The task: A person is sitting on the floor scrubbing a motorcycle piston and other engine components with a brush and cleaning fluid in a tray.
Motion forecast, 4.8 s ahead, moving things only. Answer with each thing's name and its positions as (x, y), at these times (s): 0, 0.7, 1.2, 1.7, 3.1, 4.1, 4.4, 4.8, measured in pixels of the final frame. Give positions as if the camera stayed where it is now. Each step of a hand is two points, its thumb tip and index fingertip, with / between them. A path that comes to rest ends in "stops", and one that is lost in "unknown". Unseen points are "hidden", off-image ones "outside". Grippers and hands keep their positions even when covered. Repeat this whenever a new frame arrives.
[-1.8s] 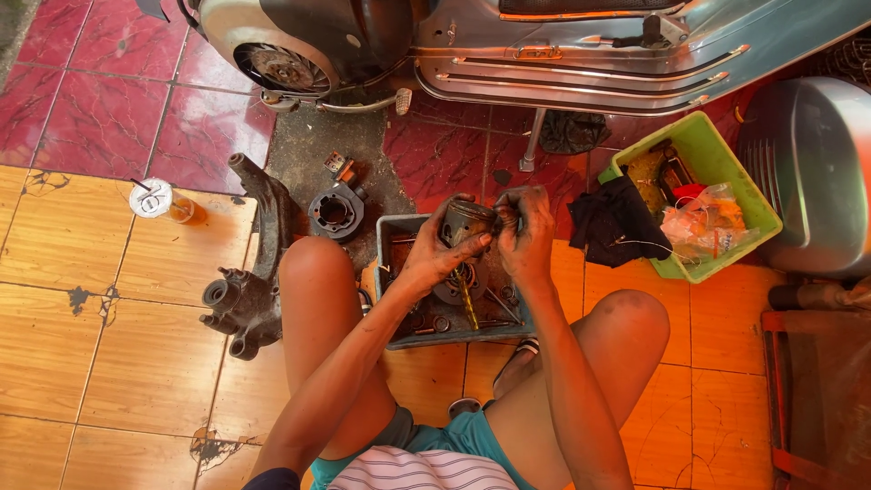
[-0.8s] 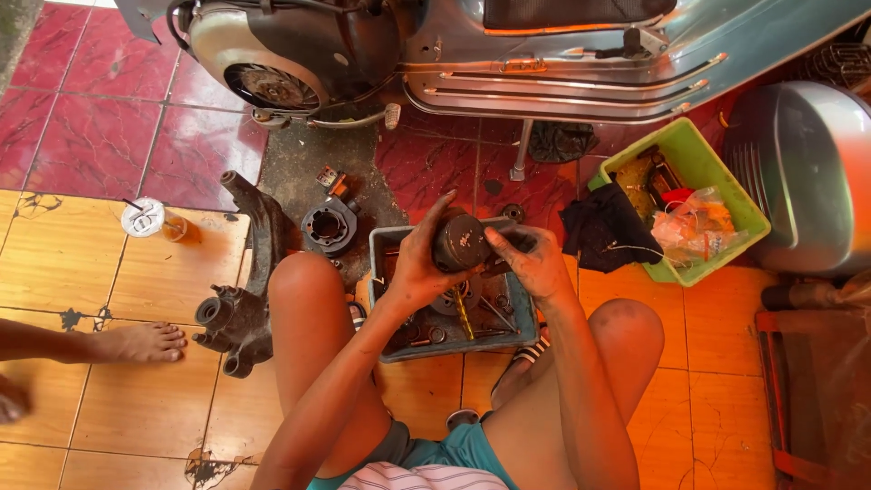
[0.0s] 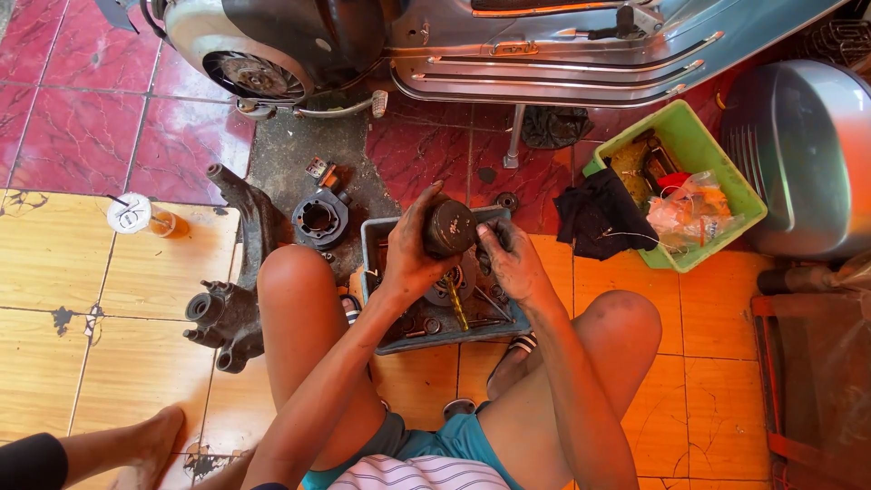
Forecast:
dark metal piston: (449, 229) (451, 229) (452, 233) (451, 234) (447, 242) (457, 251) (460, 255) (462, 260)
left hand: (459, 250)/(442, 184) (460, 247)/(442, 184) (457, 248)/(442, 187) (461, 244)/(443, 186) (458, 250)/(453, 214) (466, 255)/(467, 220) (471, 265)/(473, 228) (470, 274)/(474, 233)

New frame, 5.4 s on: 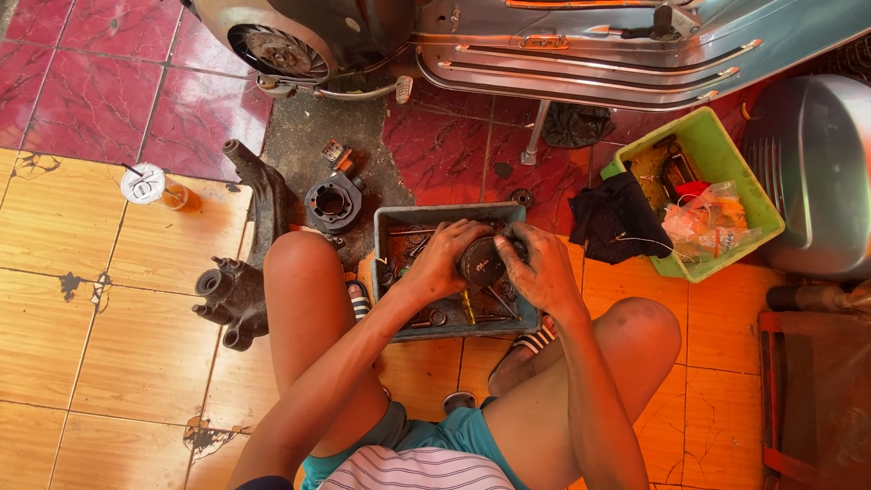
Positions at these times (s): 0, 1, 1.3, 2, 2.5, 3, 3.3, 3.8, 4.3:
dark metal piston: (480, 260) (480, 255) (484, 259) (485, 262) (480, 269) (479, 280) (480, 279) (460, 237) (449, 222)
small black-handled screwdriver: (516, 246) (516, 242) (519, 243) (524, 250) (524, 260) (525, 271) (531, 273) (553, 245) (558, 236)
left hand: (483, 280)/(496, 237) (472, 272)/(492, 226) (479, 280)/(497, 231) (478, 286)/(499, 235) (470, 295)/(497, 246) (471, 304)/(492, 253) (471, 299)/(487, 250) (481, 276)/(477, 232) (465, 216)/(464, 213)
right hand: (500, 238)/(506, 253) (487, 232)/(511, 259) (485, 235)/(509, 263) (509, 251)/(517, 259) (511, 267)/(516, 251) (510, 262)/(516, 258) (521, 260)/(523, 257) (541, 238)/(540, 249) (548, 224)/(539, 225)

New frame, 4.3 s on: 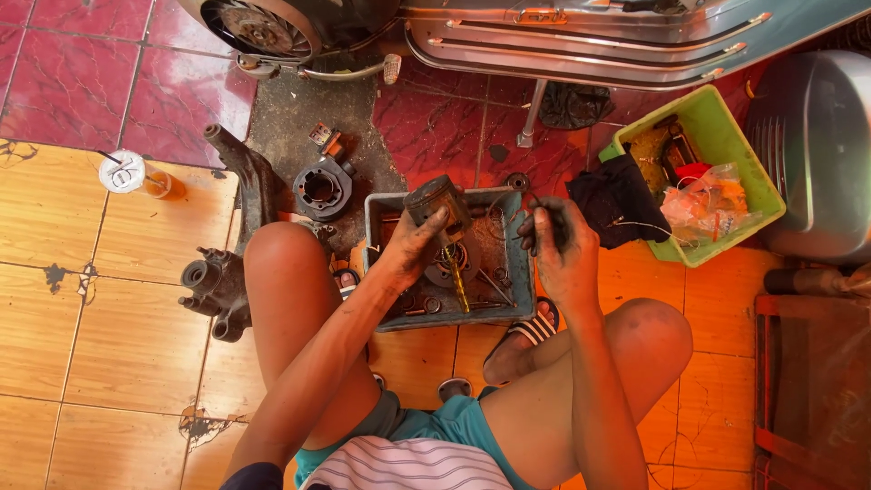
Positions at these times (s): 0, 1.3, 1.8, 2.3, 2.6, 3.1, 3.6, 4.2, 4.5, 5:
dark metal piston: (438, 208) (394, 198) (417, 205) (424, 257) (425, 260) (443, 237) (433, 207) (417, 200) (420, 211) (407, 198)
yellow and black wire brush: (456, 278) (456, 278) (441, 264) (460, 263) (474, 268) (489, 258) (448, 201) (419, 181) (418, 179) (428, 194)
left hand: (454, 202)/(454, 198) (416, 194)/(407, 189) (453, 193)/(433, 192) (438, 290)/(422, 259) (431, 293)/(426, 254) (460, 259)/(451, 232) (464, 237)/(444, 198) (450, 224)/(416, 174) (450, 229)/(417, 183) (434, 228)/(399, 179)
right hand: (541, 208)/(532, 209) (464, 259)/(478, 244) (454, 269)/(473, 256) (466, 266)/(483, 253) (475, 261)/(494, 254) (504, 202)/(526, 188) (481, 218)/(479, 177) (465, 223)/(453, 204) (445, 217)/(433, 204) (459, 235)/(461, 229)

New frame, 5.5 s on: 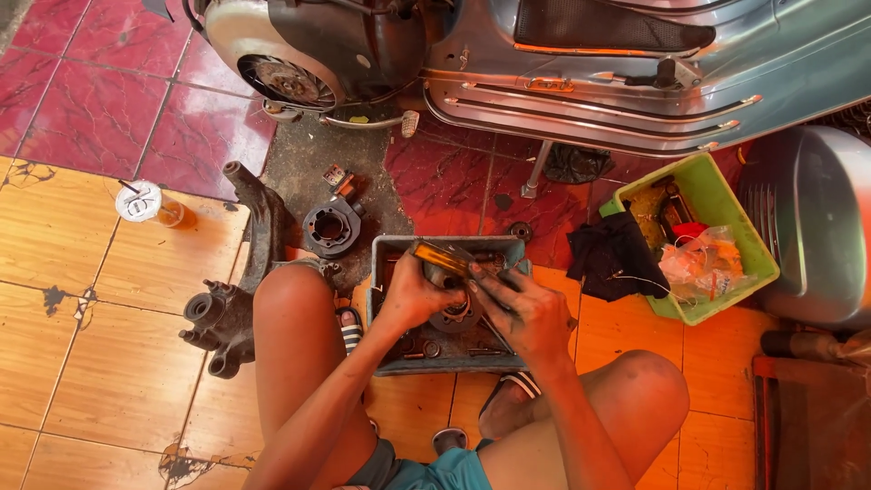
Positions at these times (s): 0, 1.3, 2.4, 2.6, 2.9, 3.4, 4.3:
dark metal piston: (444, 265) (437, 269) (442, 262) (449, 262) (435, 257) (435, 243) (433, 258)
yellow and black wire brush: (465, 269) (489, 273) (501, 262) (499, 260) (492, 268) (498, 267) (485, 260)
left hand: (479, 298)/(451, 258) (468, 293)/(459, 272) (444, 273)/(437, 248) (447, 257)/(428, 247) (433, 251)/(431, 246) (459, 274)/(440, 228) (463, 283)/(440, 229)
right hand: (472, 292)/(469, 285) (496, 290)/(495, 282) (503, 279)/(505, 265) (499, 278)/(501, 264) (492, 284)/(492, 270) (505, 286)/(501, 273) (489, 279)/(488, 270)

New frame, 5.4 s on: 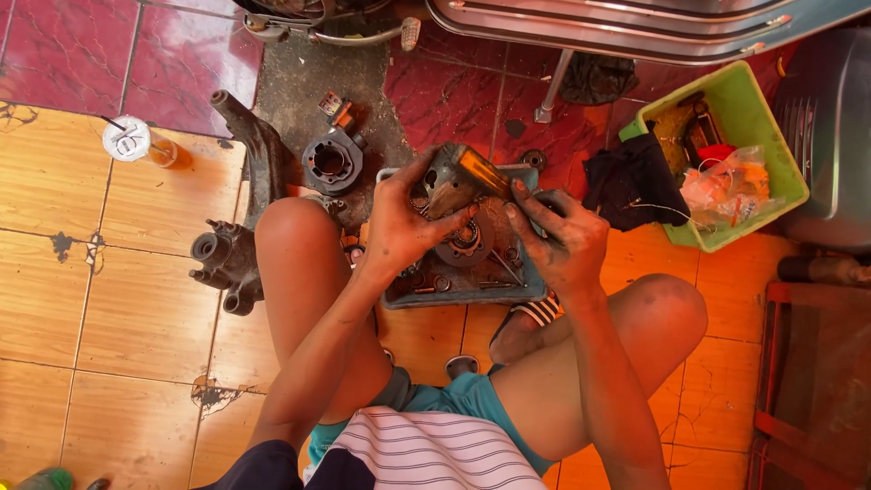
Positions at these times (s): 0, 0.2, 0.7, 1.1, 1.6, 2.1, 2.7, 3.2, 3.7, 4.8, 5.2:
dark metal piston: (446, 182) (446, 178) (437, 174) (432, 166) (447, 183) (443, 180) (429, 165) (439, 173) (450, 172) (452, 163) (445, 165)
left hand: (476, 211)/(441, 144) (471, 203)/(439, 134) (469, 205)/(441, 145) (461, 190)/(429, 141) (482, 213)/(457, 183) (469, 211)/(455, 161) (455, 190)/(436, 157) (450, 191)/(444, 166) (459, 175)/(446, 146) (423, 163)/(441, 159) (428, 153)/(447, 165)
right hand: (506, 205)/(510, 190) (503, 204)/(506, 189) (503, 208)/(511, 192) (508, 206)/(515, 191) (495, 205)/(497, 190) (503, 211)/(510, 193) (509, 206)/(516, 188) (519, 202)/(525, 183) (505, 196)/(512, 181) (516, 190)/(523, 177) (498, 206)/(501, 188)

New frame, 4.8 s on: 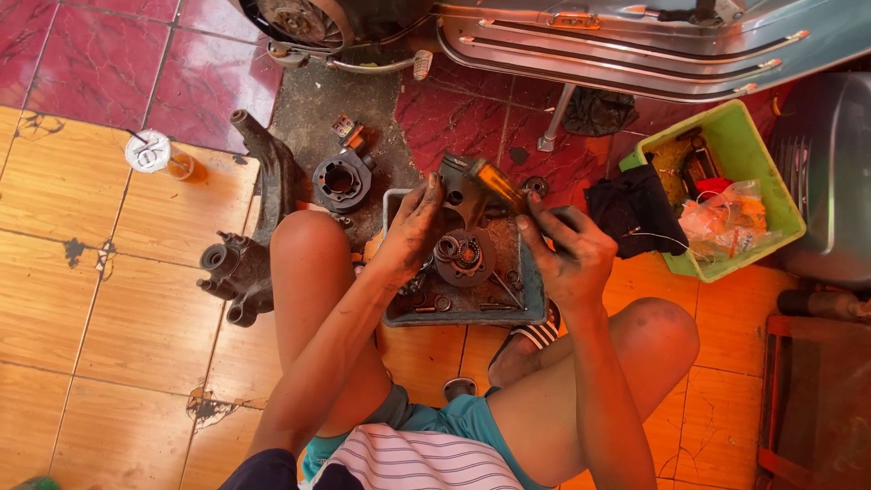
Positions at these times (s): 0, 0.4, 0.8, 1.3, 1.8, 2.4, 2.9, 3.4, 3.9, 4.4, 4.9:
dark metal piston: (461, 189) (455, 191) (453, 198) (450, 193) (454, 197) (453, 203) (442, 198) (447, 198) (452, 201) (444, 203) (452, 200)
yellow and black wire brush: (521, 203) (505, 215) (481, 232) (506, 209) (493, 224) (489, 229) (500, 215) (507, 208) (487, 231) (506, 214) (495, 228)
left hand: (434, 188)/(451, 185) (440, 179)/(457, 191) (434, 183)/(442, 180) (434, 165)/(449, 185) (438, 167)/(448, 180) (440, 172)/(451, 183) (422, 172)/(453, 173) (435, 172)/(441, 174) (444, 175)/(456, 179) (434, 166)/(444, 173) (446, 163)/(456, 167)
right hand: (522, 217)/(529, 205) (505, 232)/(508, 215) (486, 249)/(486, 236) (508, 227)/(509, 210) (491, 238)/(496, 221) (489, 241)/(493, 227) (497, 231)/(502, 213) (504, 225)/(511, 207) (486, 246)/(492, 226) (503, 230)/(509, 213) (495, 246)/(501, 228)

